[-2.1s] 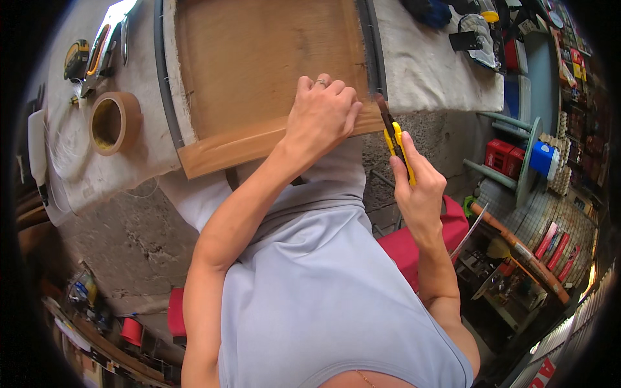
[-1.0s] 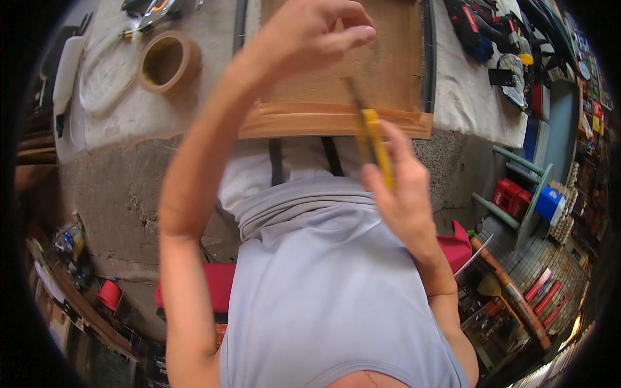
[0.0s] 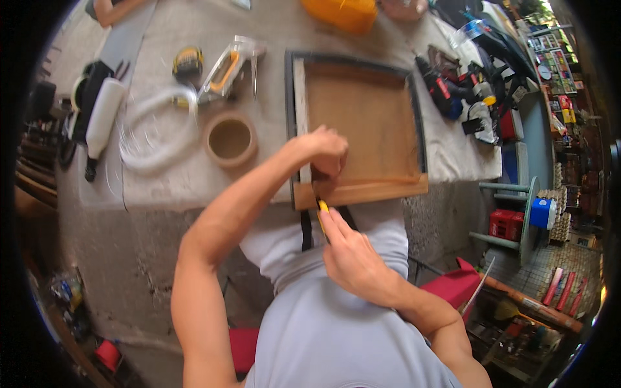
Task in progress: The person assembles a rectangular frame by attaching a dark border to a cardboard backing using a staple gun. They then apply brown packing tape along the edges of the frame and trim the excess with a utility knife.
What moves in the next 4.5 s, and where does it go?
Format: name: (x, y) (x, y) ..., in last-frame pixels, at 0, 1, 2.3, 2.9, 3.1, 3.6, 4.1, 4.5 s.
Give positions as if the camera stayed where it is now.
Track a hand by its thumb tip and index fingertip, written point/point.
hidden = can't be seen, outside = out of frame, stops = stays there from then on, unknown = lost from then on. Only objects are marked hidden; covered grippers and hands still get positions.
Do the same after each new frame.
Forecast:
yellow utility knife: (323, 210) (379, 126) stops
left hand: (330, 178)/(331, 171) (335, 211)/(324, 188) (307, 190)/(307, 185) (329, 195)/(311, 197) (336, 205)/(310, 198) (363, 206)/(364, 195) (366, 199)/(369, 185) (352, 193)/(341, 184)
right hand: (334, 248)/(331, 209) (414, 175)/(422, 153) (405, 181)/(407, 179) (402, 183)/(409, 184) (399, 188)/(409, 185) (390, 209)/(388, 186) (385, 201)/(380, 179) (385, 199)/(381, 179)

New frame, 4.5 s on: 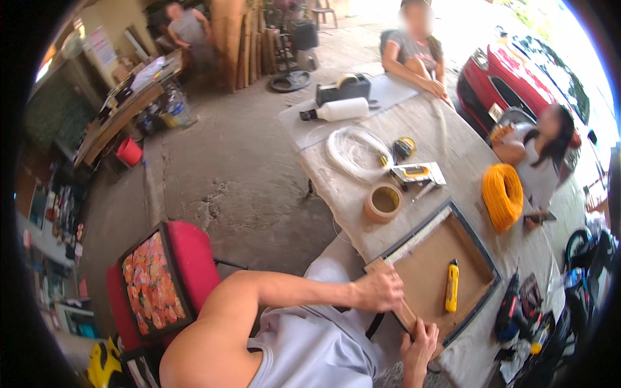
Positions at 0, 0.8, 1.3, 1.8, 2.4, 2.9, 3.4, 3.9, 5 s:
roll of brown packing tape: (383, 203) (383, 203) (383, 203) (383, 203) (390, 211) (383, 278) (383, 298) (398, 302) (423, 264)
left hand: (394, 307)/(395, 296) (374, 311)/(390, 299) (377, 319)/(395, 310) (389, 268)/(406, 230) (385, 232)/(400, 191) (384, 265)/(386, 259) (383, 297)/(390, 273) (425, 245)/(430, 242) (436, 219)/(439, 217)
right hand: (405, 337)/(418, 320) (419, 349)/(430, 335) (445, 293)/(460, 280) (451, 300)/(466, 291) (376, 262)/(396, 247) (370, 298)/(382, 288) (365, 325)/(382, 320) (375, 320)/(389, 309) (410, 275)/(419, 274)

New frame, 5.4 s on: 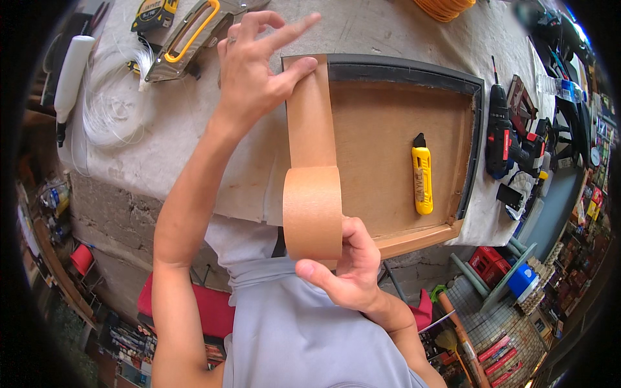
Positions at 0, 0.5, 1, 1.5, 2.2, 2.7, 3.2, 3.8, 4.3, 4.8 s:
roll of brown packing tape: (312, 213) (323, 203) (324, 205) (324, 294) (328, 289) (327, 288) (329, 277) (323, 261) (317, 254) (280, 246)
left hand: (311, 59)/(310, 46) (327, 53)/(301, 46) (357, 31)/(328, 30) (367, 27)/(335, 16) (364, 28)/(334, 18) (362, 23)/(329, 15) (372, 43)/(348, 24) (362, 164)/(380, 113) (313, 230)/(290, 216) (289, 214)/(280, 215)
right hand: (297, 265)/(315, 235) (309, 243)/(317, 223) (306, 253)/(318, 238) (328, 294)/(329, 279) (321, 281)/(319, 277) (319, 280)/(315, 277) (322, 257)/(313, 260) (315, 242)/(306, 247) (310, 235)/(297, 239) (281, 249)/(270, 231)

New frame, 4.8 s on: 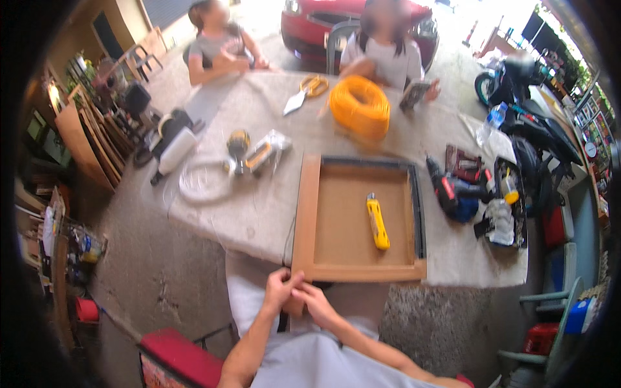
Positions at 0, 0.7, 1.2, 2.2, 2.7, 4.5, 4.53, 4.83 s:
yellow utility knife: (377, 222) (376, 229) (314, 272) (314, 272) (320, 273) (311, 244) (311, 242) (358, 277)
roll of brown packing tape: (294, 303) (297, 287) (300, 288) (299, 288) (298, 288) (301, 314) (297, 315) (222, 207)
left hand: (302, 274)/(297, 281) (284, 264)/(287, 264) (294, 273)/(294, 266) (295, 274)/(293, 266) (293, 273)/(293, 266) (305, 308)/(302, 312) (305, 312)/(301, 316) (237, 220)/(228, 219)
right hand: (293, 292)/(287, 285) (374, 231)/(370, 210) (329, 281)/(314, 265) (332, 278)/(314, 267) (338, 279)/(320, 269) (305, 268)/(312, 233) (305, 268)/(313, 232) (344, 279)/(351, 278)

